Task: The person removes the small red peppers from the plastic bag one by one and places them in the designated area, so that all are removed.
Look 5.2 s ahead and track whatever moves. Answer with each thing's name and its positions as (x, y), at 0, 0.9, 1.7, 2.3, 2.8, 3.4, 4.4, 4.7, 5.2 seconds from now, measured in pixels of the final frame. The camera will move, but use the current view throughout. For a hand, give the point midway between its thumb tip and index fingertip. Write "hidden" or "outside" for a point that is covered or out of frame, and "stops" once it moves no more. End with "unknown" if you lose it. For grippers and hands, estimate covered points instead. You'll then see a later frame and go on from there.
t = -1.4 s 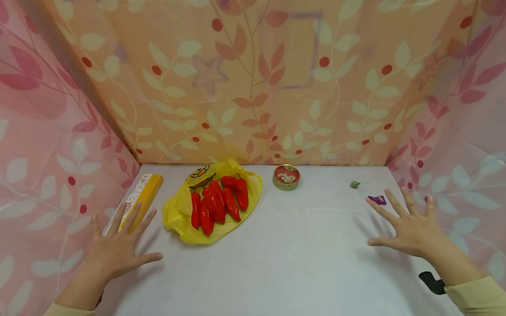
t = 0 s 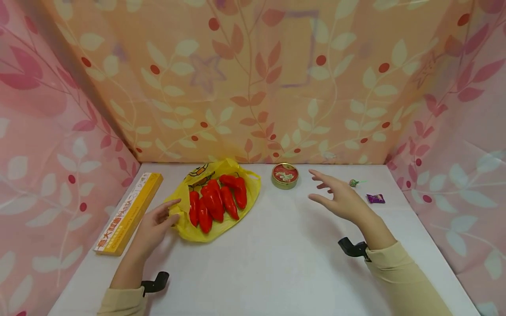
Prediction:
red pepper: (231, 182) (231, 182) (229, 181) (232, 181) (252, 186) (279, 190) (327, 205) (341, 210) (359, 217)
right hand: (308, 184) (243, 176) (228, 179) (235, 178) (252, 186) (278, 188) (328, 202) (342, 208) (361, 215)

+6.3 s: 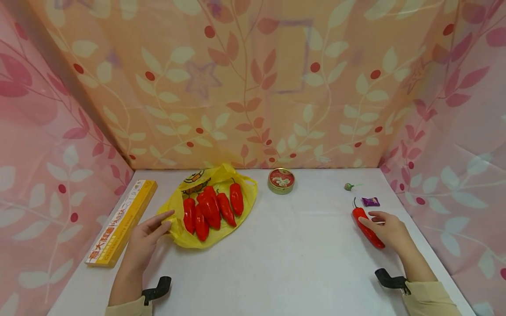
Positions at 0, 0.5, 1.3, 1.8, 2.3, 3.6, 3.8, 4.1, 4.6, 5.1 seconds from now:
red pepper: (236, 199) (236, 199) (236, 199) (236, 199) (236, 199) (236, 197) (237, 201) (241, 207) (260, 209) (283, 209)
right hand: (366, 218) (355, 207) (304, 192) (270, 190) (243, 190) (233, 195) (233, 198) (236, 200) (256, 204) (281, 205)

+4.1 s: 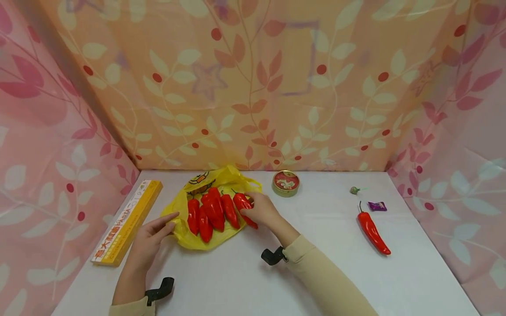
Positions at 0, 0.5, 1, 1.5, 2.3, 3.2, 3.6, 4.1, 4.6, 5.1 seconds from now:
red pepper: (245, 209) (265, 211) (288, 212) (313, 216) (343, 223) (358, 230) (359, 231) stops
right hand: (240, 202) (260, 206) (285, 208) (311, 211) (344, 222) (362, 232) (362, 232) (342, 214) (305, 200) (280, 198)

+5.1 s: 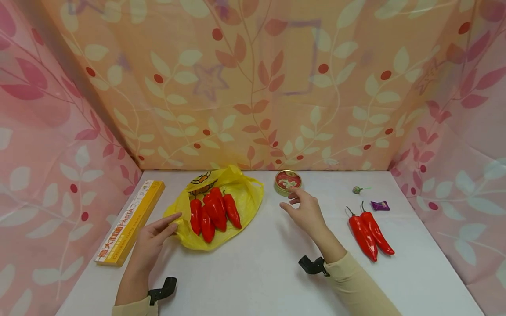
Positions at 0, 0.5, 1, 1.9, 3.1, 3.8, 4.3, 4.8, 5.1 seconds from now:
red pepper: (232, 210) (232, 210) (232, 210) (236, 206) (282, 203) (326, 229) (346, 235) stops
right hand: (282, 198) (256, 200) (239, 204) (233, 209) (283, 205) (327, 233) (348, 243) (354, 245) (355, 246)

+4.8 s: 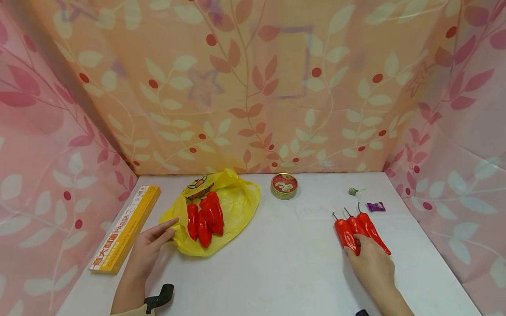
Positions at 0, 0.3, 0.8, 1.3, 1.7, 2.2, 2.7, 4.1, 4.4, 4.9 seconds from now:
red pepper: (212, 216) (212, 216) (212, 216) (212, 216) (212, 216) (212, 216) (212, 216) (225, 211) (237, 209) (263, 208)
right hand: (351, 246) (352, 247) (334, 229) (298, 213) (273, 206) (242, 202) (212, 206) (220, 209) (232, 206) (258, 207)

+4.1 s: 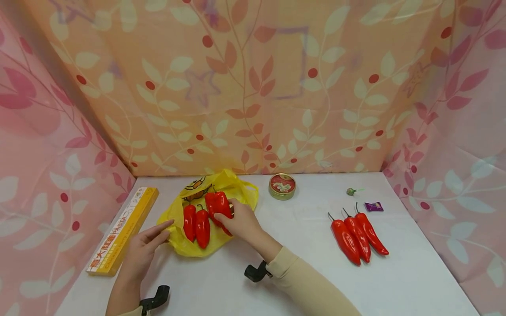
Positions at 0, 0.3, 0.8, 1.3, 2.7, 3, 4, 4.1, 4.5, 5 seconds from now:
red pepper: (222, 212) (235, 209) (260, 208) (285, 214) (330, 236) stops
right hand: (217, 210) (230, 207) (255, 208) (282, 210) (331, 236) (329, 231) (276, 206) (270, 204) (247, 198) (219, 198)

